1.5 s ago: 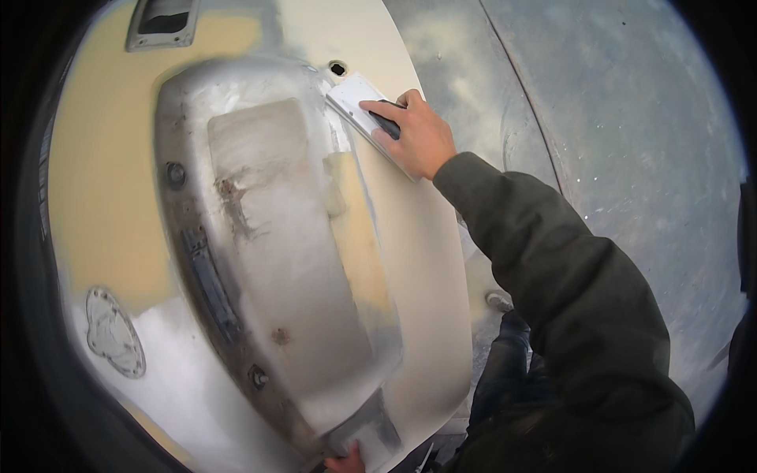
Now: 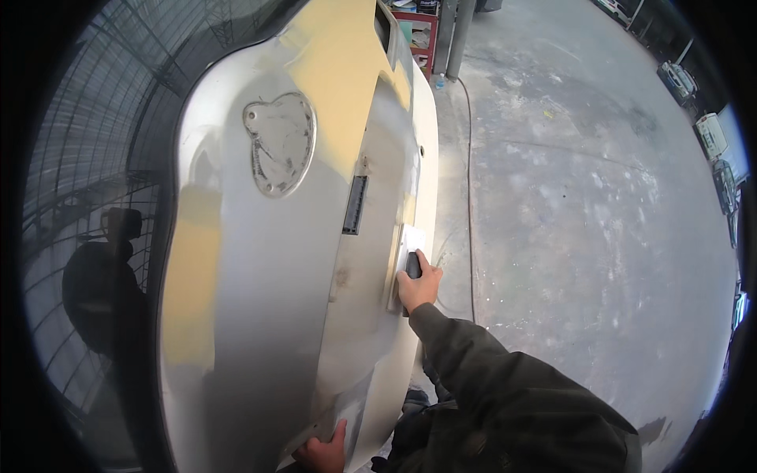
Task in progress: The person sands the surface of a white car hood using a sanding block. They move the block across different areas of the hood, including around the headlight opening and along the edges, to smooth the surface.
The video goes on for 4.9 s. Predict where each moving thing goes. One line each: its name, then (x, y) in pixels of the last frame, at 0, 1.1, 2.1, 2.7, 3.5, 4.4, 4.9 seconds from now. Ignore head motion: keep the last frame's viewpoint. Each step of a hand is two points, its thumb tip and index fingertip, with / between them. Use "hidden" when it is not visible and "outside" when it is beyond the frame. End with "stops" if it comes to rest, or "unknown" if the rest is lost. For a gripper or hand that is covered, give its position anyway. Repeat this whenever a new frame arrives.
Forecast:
white sanding block with black handle: (409, 270) (427, 229) (406, 286) (416, 233) (420, 225) (443, 215) (422, 305)
left hand: (340, 422)/(312, 427) (341, 437)/(305, 431) (336, 432)/(310, 441) (339, 439)/(306, 433) (334, 440)/(305, 448) (307, 442)/(286, 447) (309, 434)/(279, 437)
right hand: (402, 270)/(417, 249) (421, 232)/(436, 213) (398, 292)/(416, 268) (409, 237)/(424, 217) (417, 229)/(429, 207) (437, 216)/(452, 201) (424, 303)/(425, 290)

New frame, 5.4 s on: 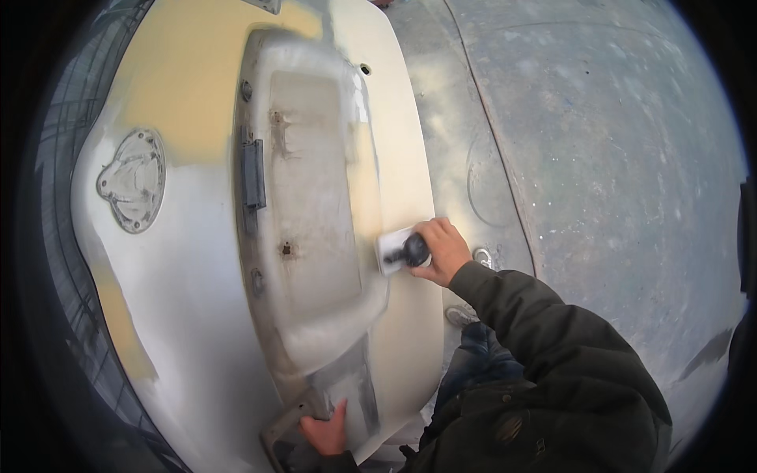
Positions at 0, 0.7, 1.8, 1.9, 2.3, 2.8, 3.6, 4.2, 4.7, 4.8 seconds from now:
white sanding block with black handle: (413, 248) (415, 228) (412, 265) (413, 225) (408, 221) (410, 185) (398, 133) (396, 133) (402, 143) (400, 128)
left hand: (343, 402)/(313, 405) (354, 401)/(321, 403) (351, 404)/(313, 403) (353, 404)/(315, 403) (351, 409)/(316, 411) (350, 412)/(311, 410) (356, 436)/(323, 438) (352, 435)/(318, 445) (355, 443)/(319, 444) (354, 441)/(318, 439)
right hand: (412, 261)/(413, 228) (403, 232)/(402, 195) (402, 266)/(383, 245) (401, 220)/(386, 196) (397, 220)/(377, 199) (396, 185)/(377, 160) (385, 128)/(371, 104) (384, 128)/(370, 105) (385, 155)/(361, 143) (384, 135)/(361, 123)

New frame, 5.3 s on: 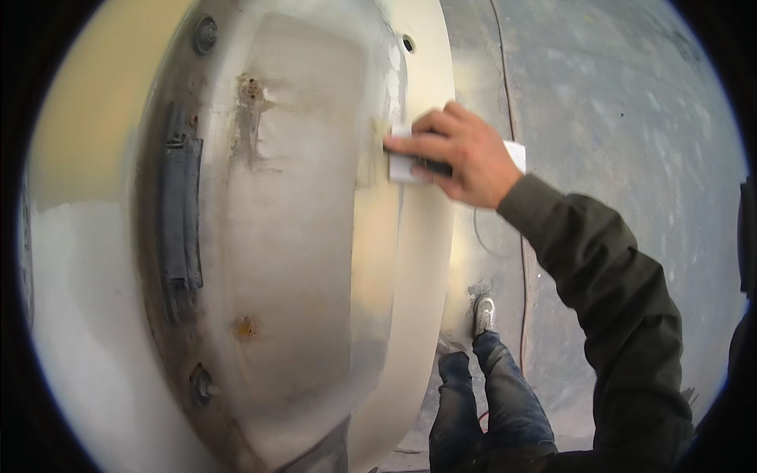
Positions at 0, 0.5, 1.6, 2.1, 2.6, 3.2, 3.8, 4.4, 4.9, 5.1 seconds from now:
white sanding block with black handle: (452, 158) (444, 217) (442, 190) (432, 277) (437, 205) (450, 169) (443, 243) (427, 336) (429, 233) (425, 319)
left hand: outside/(270, 468) outside (307, 469)/(265, 464) (302, 469)/(268, 467) (309, 467)/(265, 460) (311, 472)/(268, 466) (304, 469)/(266, 465) (300, 466)/(262, 466) (295, 466)/(254, 461) (294, 466)/(255, 461)
right hand: (421, 164)/(387, 144) (417, 226)/(375, 214) (414, 192)/(385, 159) (409, 289)/(373, 262) (409, 200)/(386, 168) (414, 173)/(379, 153) (413, 252)/(377, 226) (409, 359)/(375, 340) (408, 239)/(418, 201) (406, 323)/(406, 301)

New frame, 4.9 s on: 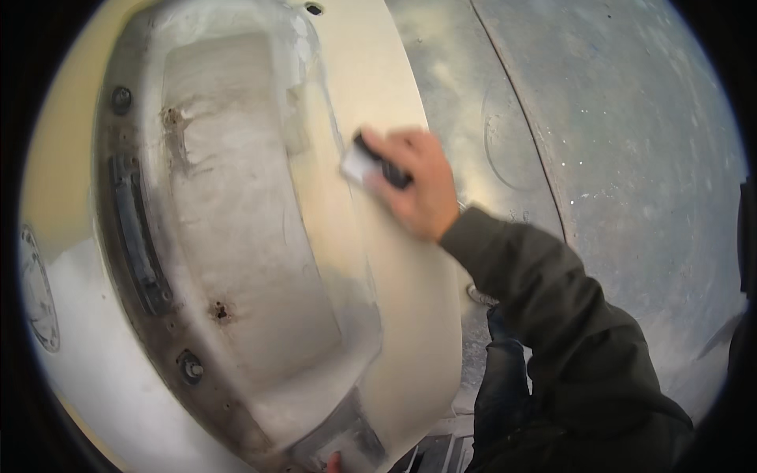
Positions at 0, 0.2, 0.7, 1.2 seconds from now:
white sanding block with black handle: (393, 180) (417, 274) (399, 205) (376, 118)
right hand: (376, 193)/(365, 151) (403, 283)/(387, 258) (375, 205)/(362, 166) (353, 116)/(348, 75)

